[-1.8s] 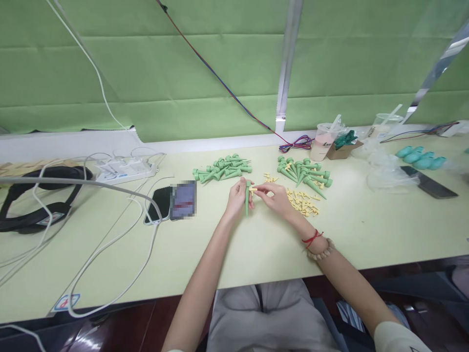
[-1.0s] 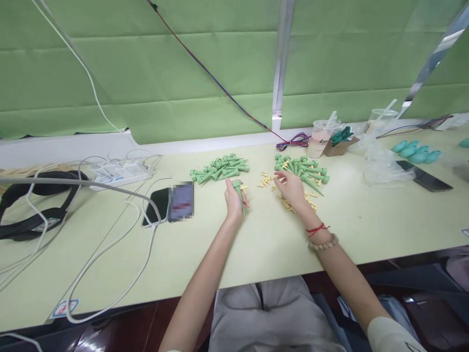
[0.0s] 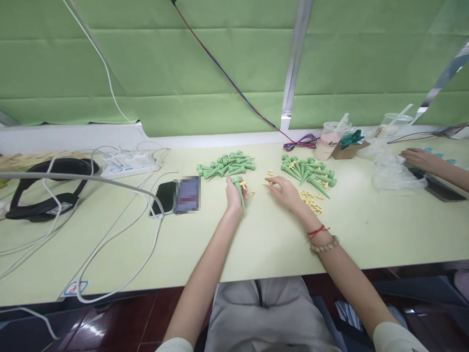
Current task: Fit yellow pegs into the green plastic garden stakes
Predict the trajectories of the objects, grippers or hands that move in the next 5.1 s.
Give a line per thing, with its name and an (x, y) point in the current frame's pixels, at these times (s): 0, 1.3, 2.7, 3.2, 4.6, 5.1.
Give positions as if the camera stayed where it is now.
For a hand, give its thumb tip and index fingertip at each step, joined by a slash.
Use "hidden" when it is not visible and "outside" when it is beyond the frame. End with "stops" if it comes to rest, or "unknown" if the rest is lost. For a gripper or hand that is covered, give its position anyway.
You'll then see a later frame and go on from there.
green plastic stake: (240, 190) (248, 197) (247, 189) stops
yellow peg: (245, 185) (254, 193) stops
left hand: (229, 175)/(243, 181) (245, 180)/(254, 187) (240, 173)/(251, 184) (243, 174)/(252, 184) stops
right hand: (268, 187)/(264, 180) (260, 188)/(263, 189) (256, 189)/(255, 192) (254, 190)/(255, 191) (255, 195)/(254, 192) (256, 192)/(257, 199)

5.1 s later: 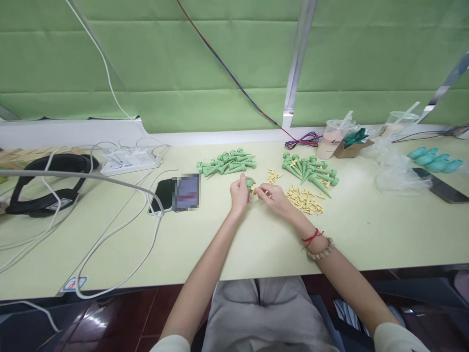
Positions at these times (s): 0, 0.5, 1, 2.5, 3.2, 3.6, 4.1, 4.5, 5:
green plastic stake: (250, 187) (248, 186) (248, 185) (249, 184) (248, 184) (271, 170) hidden hidden hidden
right hand: (256, 191)/(257, 198) (255, 188)/(261, 200) (254, 188)/(258, 197) (251, 193)/(253, 195) (250, 194)/(250, 192) (270, 176)/(271, 174) (299, 182)/(301, 178) (283, 184)/(289, 181) (285, 186)/(284, 181)

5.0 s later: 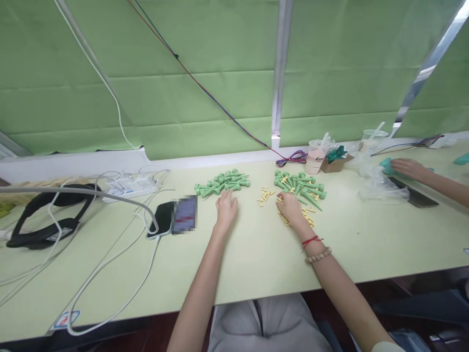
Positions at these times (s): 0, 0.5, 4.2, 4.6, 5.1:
left hand: (234, 199)/(234, 191) (233, 195)/(231, 188) (267, 251)/(272, 240) (248, 210)/(249, 208) (256, 209)/(256, 206)
right hand: (279, 202)/(278, 197) (276, 192)/(274, 192) (269, 210)/(261, 207) (264, 211)/(259, 204) (271, 207)/(271, 206)

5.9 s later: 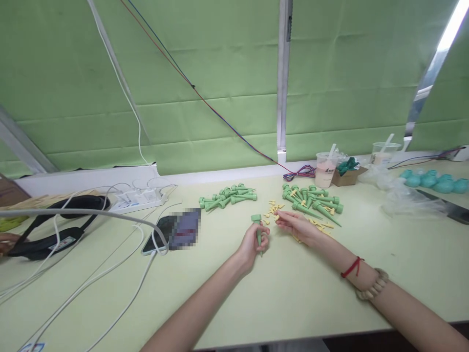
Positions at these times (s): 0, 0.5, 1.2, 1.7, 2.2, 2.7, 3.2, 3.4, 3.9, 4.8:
yellow peg: (276, 217) (272, 219) (270, 217) (267, 227) (268, 225) (269, 224) (269, 226) (270, 228) (268, 227) (267, 231)
left hand: (263, 225)/(263, 225) (253, 213)/(262, 219) (255, 215)/(267, 221) (257, 215)/(266, 218) (259, 218)/(263, 228) (258, 216)/(263, 221) (260, 220)/(266, 220) (262, 223)/(266, 220) (259, 217)/(263, 228) (261, 216)/(262, 230)
right hand: (277, 212)/(275, 216) (272, 221)/(272, 216) (271, 219)/(270, 214) (269, 224)/(268, 220) (270, 225)/(269, 219) (272, 226)/(268, 226) (275, 228)/(270, 232) (273, 228)/(272, 237) (270, 227)/(272, 232) (271, 229)/(267, 224)

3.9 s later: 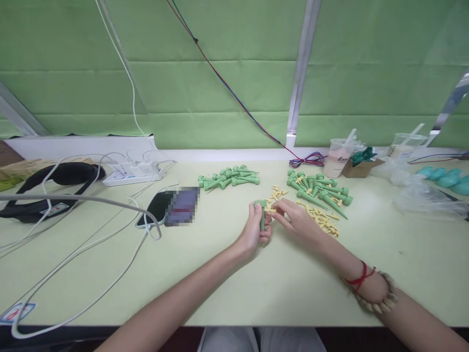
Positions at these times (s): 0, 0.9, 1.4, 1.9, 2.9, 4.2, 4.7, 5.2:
green plastic stake: (262, 215) (261, 215) (265, 212) (263, 208) (259, 227) (261, 225) (261, 213) (261, 221)
left hand: (262, 201)/(264, 213) (263, 200)/(263, 214) (266, 205)/(269, 216) (269, 205)/(269, 203) (262, 205)/(265, 217) (260, 201)/(265, 223) (265, 210)/(267, 208) (255, 197)/(263, 205)
right hand: (272, 213)/(273, 217) (273, 215)/(269, 209) (273, 219)/(281, 226) (273, 206)/(281, 224) (268, 227)/(267, 219) (276, 217)/(269, 216) (273, 212)/(279, 231) (267, 222)/(266, 217)

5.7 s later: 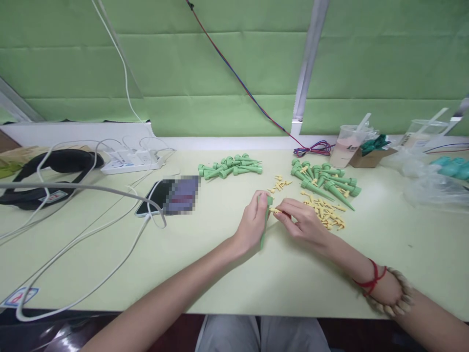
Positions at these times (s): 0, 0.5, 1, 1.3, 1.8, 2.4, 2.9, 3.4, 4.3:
green plastic stake: (266, 215) (269, 216) (259, 220) (261, 221) (265, 206) (266, 205) (266, 207) (271, 210) hidden
left hand: (264, 193)/(271, 202) (268, 195)/(275, 203) (263, 199)/(265, 223) (263, 197)/(263, 224) (267, 196)/(268, 211) (263, 192)/(270, 205) (263, 195)/(264, 213) (268, 196)/(277, 210) unknown
right hand: (277, 212)/(279, 223) (272, 204)/(278, 227) (268, 218)/(275, 222) (272, 217)/(274, 224) (271, 214)/(278, 227) (270, 210)/(274, 226) (272, 215)/(274, 226) (273, 203)/(279, 229) (272, 216)/(277, 229)

